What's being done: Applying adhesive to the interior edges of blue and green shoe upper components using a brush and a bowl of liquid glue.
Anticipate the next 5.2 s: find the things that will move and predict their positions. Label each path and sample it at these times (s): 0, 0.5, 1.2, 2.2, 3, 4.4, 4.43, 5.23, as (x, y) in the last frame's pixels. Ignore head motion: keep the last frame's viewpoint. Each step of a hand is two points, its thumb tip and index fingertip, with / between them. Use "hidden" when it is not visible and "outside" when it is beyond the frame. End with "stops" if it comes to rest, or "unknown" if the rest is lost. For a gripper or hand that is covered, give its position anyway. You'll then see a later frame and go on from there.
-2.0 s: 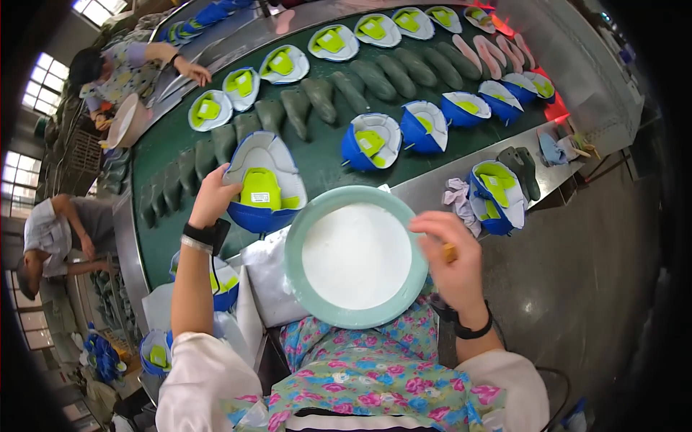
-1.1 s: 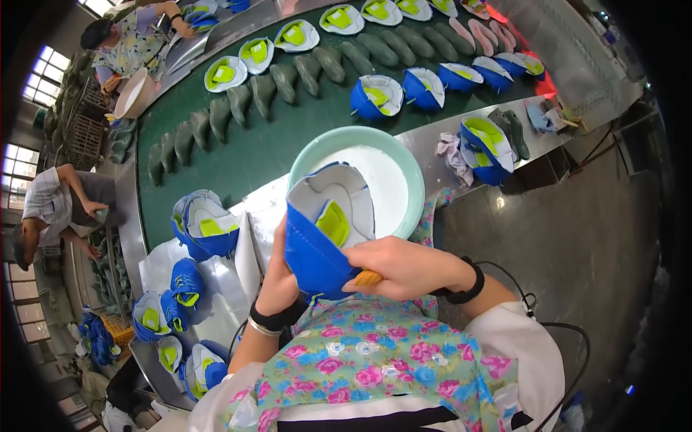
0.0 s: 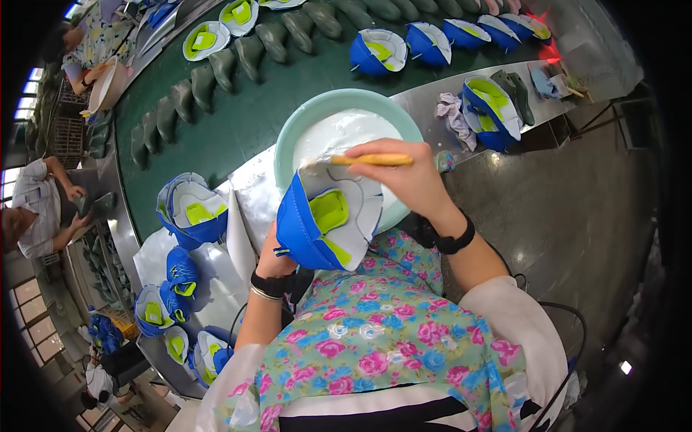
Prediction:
yellow-handled glue brush: (368, 160) (397, 210) (350, 202) (457, 148) (434, 179) (356, 241) (360, 240) (375, 162)
blue and green shoe upper: (328, 216) (311, 186) (361, 231) (355, 57) stops
blue and green shoe upper: (197, 215) (197, 215) (197, 215) (197, 215) (197, 215) (334, 158) (335, 159) (307, 236)
left hand: (293, 222)/(300, 207) (300, 211)/(289, 192) (327, 198)/(346, 197) (300, 99)/(301, 86) (131, 248)/(129, 238) (256, 235)/(236, 199) (267, 236)/(239, 185) (287, 260)/(285, 241)
right hand: (364, 169)/(361, 155) (384, 204)/(392, 212) (369, 206)/(350, 192) (467, 134)/(457, 144) (429, 144)/(416, 158) (321, 271)/(309, 237) (322, 269)/(313, 234) (370, 162)/(372, 156)

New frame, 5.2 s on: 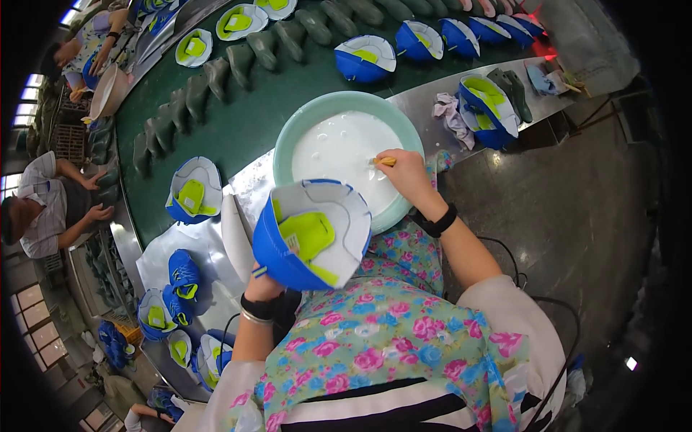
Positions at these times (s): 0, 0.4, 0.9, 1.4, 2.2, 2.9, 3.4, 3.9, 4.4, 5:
yellow-handled glue brush: (382, 162) (382, 153) (394, 217) (356, 204) (448, 165) (408, 151) (342, 232) (398, 170) (364, 163) (374, 203)
blue and green shoe upper: (313, 234) (329, 212) (303, 179) (344, 214) (299, 69) (323, 70) stops
blue and green shoe upper: (196, 190) (196, 190) (196, 190) (196, 190) (196, 190) (195, 173) (311, 155) (326, 296) (308, 227) (301, 197)
left hand: (294, 258)/(292, 239) (291, 221)/(303, 211) (276, 206)/(285, 188) (314, 206)/(330, 214) (283, 88)/(290, 79) (170, 180)/(171, 188) (240, 207)/(240, 165) (314, 310)/(324, 277) (284, 244)/(285, 225) (281, 215)/(274, 190)
right hand: (376, 162)/(379, 156) (372, 164)/(369, 151) (381, 210)/(388, 215) (368, 201)/(356, 187) (457, 149)/(451, 160) (386, 142)/(378, 151) (321, 245)/(295, 206) (384, 160)/(393, 161) (360, 172)/(361, 160) (365, 197)/(373, 204)

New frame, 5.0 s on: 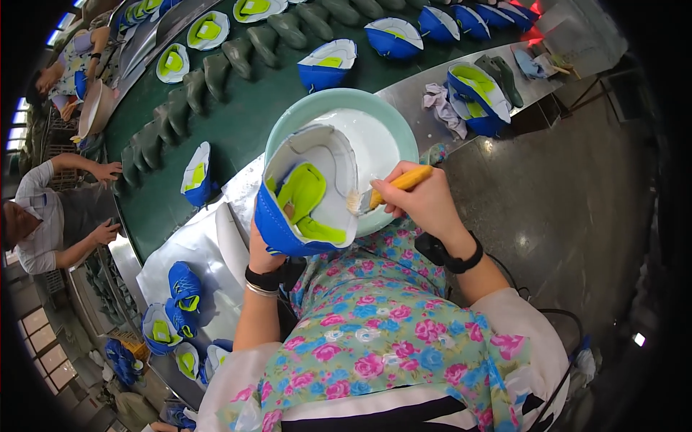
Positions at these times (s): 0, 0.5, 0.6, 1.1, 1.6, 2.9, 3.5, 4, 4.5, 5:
yellow-handled glue brush: (389, 189) (408, 141) (392, 142) (404, 167) (418, 151) (303, 277) (341, 183) (324, 186) (331, 247) (303, 211)
blue and green shoe upper: (307, 191) (294, 197) (294, 200) (350, 238) (265, 84) (262, 92) stops
blue and green shoe upper: (197, 175) (197, 175) (197, 175) (197, 175) (197, 175) (256, 224) (291, 292) (278, 242) (252, 219) (260, 242)
left hand: (291, 209)/(282, 184) (269, 200)/(275, 187) (279, 200)/(295, 199) (319, 217)/(331, 201) (260, 107)/(261, 96) (255, 261)/(236, 224) (269, 298)/(273, 279) (259, 254)/(259, 235) (237, 243)/(227, 220) (240, 243)/(253, 221)
right hand: (381, 184)/(388, 191) (395, 142)/(398, 140) (385, 150)/(380, 141) (400, 161)/(400, 166) (427, 136)/(418, 147) (295, 295)/(279, 268) (335, 185)/(340, 178) (322, 194)/(319, 180) (320, 242)/(330, 246) (298, 221)/(290, 208)

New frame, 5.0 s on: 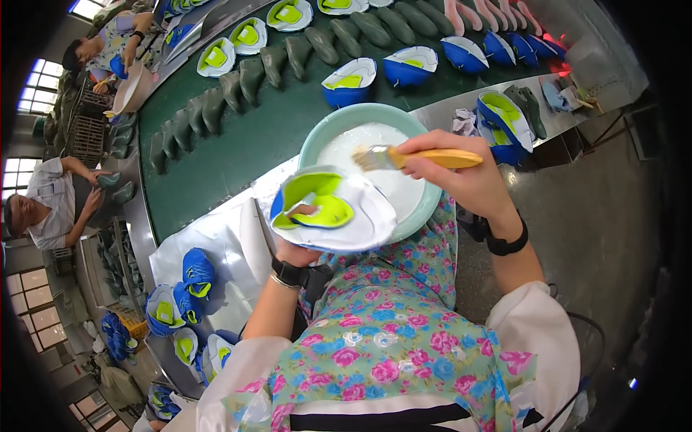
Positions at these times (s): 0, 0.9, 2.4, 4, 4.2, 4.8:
yellow-handled glue brush: (416, 159) (413, 177) (308, 231) (354, 187) (379, 200) (378, 206)
blue and green shoe upper: (332, 210) (340, 238) (308, 104) stops
blue and green shoe upper: (198, 271) (198, 271) (264, 189) (333, 233) (317, 220) (288, 204)
left hand: (310, 209)/(323, 193) (307, 220)/(312, 203) (220, 235)/(221, 199) (297, 245)/(304, 232) (288, 235)/(291, 218) (271, 220)/(272, 205)
right hand: (412, 166)/(405, 156) (406, 166)/(412, 181) (292, 247)/(274, 209) (344, 199)/(342, 186) (375, 201)/(382, 197) (370, 200)/(375, 201)

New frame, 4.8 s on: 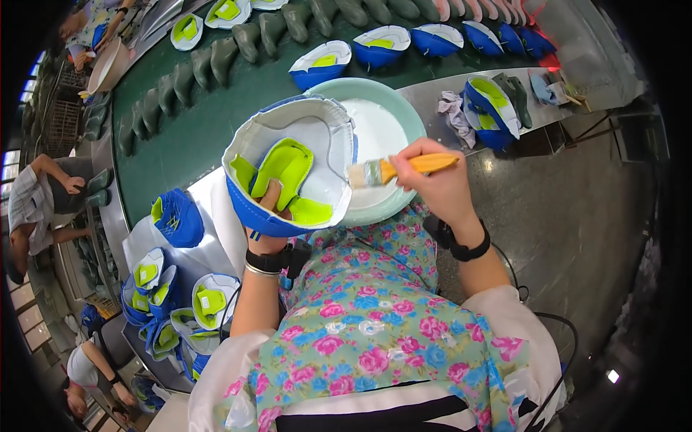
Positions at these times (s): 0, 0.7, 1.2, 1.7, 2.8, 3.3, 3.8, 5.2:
yellow-handled glue brush: (402, 167) (389, 154) (381, 157) (405, 141) hidden hidden (390, 163) (364, 196)
blue and green shoe upper: (290, 167) (289, 191) (316, 222) (266, 81) (285, 74) stops
blue and green shoe upper: (178, 218) (178, 218) (178, 218) (178, 218) (291, 169) (278, 220) (298, 280) (282, 175)
left hand: (277, 181)/(276, 166) (271, 191)/(281, 173) (294, 212)/(302, 185) (264, 105)/(259, 95) (267, 233)/(267, 228) (251, 250)/(229, 191) (286, 310)/(292, 271) (264, 197)/(263, 180)
right hand: (394, 161)/(398, 163) (386, 162)/(381, 150) (378, 148)/(380, 152) (415, 128)/(413, 133) (312, 241)/(309, 205) (326, 234)/(324, 234) (391, 161)/(391, 162) (355, 192)/(362, 197)

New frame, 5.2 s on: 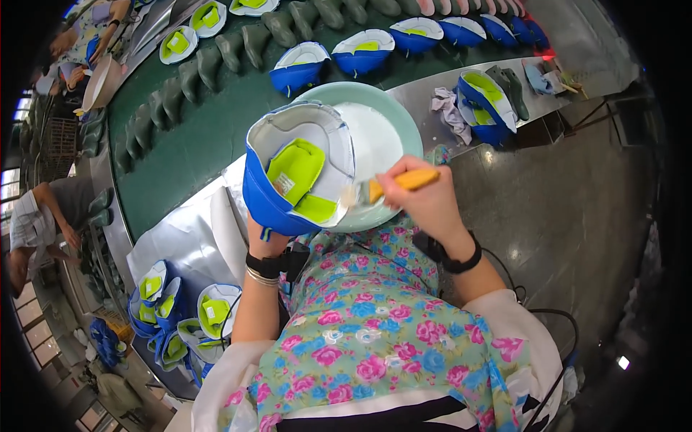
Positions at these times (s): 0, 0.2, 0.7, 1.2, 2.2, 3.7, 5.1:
yellow-handled glue brush: (389, 186) (403, 142) (362, 153) (426, 153) (428, 121) hidden (378, 193)
blue and green shoe upper: (298, 170) (297, 178) (354, 222) (221, 108) (203, 105) stops
blue and green shoe upper: (152, 282) (152, 282) (152, 282) (152, 282) (156, 277) (331, 197) (316, 333)
left hand: (279, 193)/(278, 176) (269, 189)/(277, 176) (325, 206)/(335, 215) (216, 127)/(223, 116) (163, 273)/(164, 268) (305, 221)/(290, 159) (304, 334)/(307, 307)
right hand: (380, 181)/(387, 187) (395, 140)/(396, 138) (363, 167)/(356, 157) (431, 143)/(427, 150) (398, 99)/(390, 120) (339, 325)/(337, 301) (379, 195)/(381, 185)

